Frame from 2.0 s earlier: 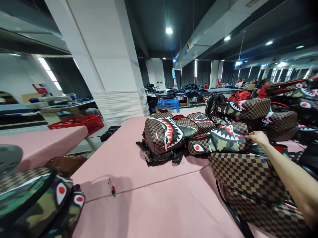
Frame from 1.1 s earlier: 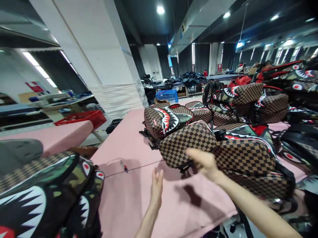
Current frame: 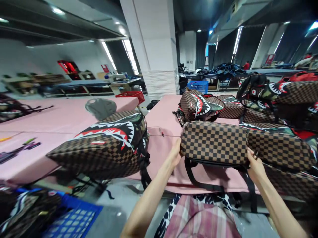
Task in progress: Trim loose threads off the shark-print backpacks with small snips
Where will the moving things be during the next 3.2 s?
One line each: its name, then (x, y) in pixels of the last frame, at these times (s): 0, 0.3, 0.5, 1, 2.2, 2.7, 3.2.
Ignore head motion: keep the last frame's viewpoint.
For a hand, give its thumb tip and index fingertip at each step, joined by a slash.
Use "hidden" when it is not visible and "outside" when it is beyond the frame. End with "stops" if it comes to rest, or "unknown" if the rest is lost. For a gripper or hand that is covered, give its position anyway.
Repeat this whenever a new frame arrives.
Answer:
checkered camo shark-print backpack: (214, 143) (219, 152) (220, 153) (225, 157) (205, 166) (203, 167) (198, 168)
small dark thread snips: (256, 154) (260, 170) (260, 174) hidden hidden hidden (238, 201)
right hand: (246, 150)/(243, 146) (248, 165)/(251, 167) (248, 170)/(252, 172) (249, 182)/(252, 183) (238, 194)/(238, 188) (236, 197)/(235, 191) (232, 201)/(230, 190)

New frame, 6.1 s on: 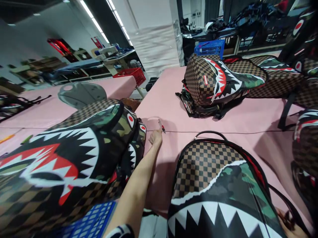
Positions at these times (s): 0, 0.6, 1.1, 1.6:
checkered camo shark-print backpack: hidden (220, 226) (234, 237) (230, 227)
silver pen with black tip: (162, 126) (170, 122) (180, 118) outside

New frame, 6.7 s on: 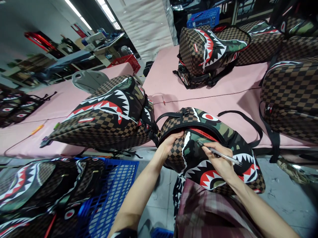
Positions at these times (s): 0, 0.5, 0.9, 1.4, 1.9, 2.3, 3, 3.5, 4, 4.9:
checkered camo shark-print backpack: (209, 151) (210, 152) (212, 153) (215, 155) (213, 155) (207, 159) stops
silver pen with black tip: (222, 155) (224, 154) (236, 151) (258, 155) (251, 153) (237, 179) (231, 179) (233, 180) (234, 179) (235, 184)
small dark thread snips: hidden hidden hidden (262, 158) (254, 156) hidden hidden hidden hidden hidden
right hand: (205, 149)/(204, 146) (206, 148)/(205, 147) (214, 143)/(214, 142) (246, 150)/(245, 153) (238, 148)/(236, 150) (219, 163)/(216, 160) (212, 162)/(212, 161) (213, 162)/(212, 162) (213, 163)/(213, 162) (215, 166)/(213, 167)

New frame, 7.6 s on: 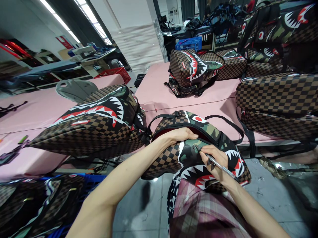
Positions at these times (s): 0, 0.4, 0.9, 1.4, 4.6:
silver pen with black tip: (218, 165) (218, 165) (222, 162) (218, 164) (160, 108)

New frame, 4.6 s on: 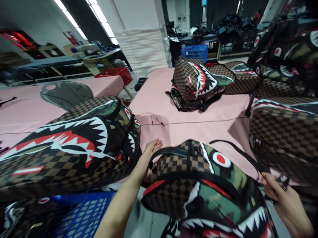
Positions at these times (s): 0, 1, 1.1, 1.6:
small dark thread snips: hidden (270, 199) (283, 209) (302, 237)

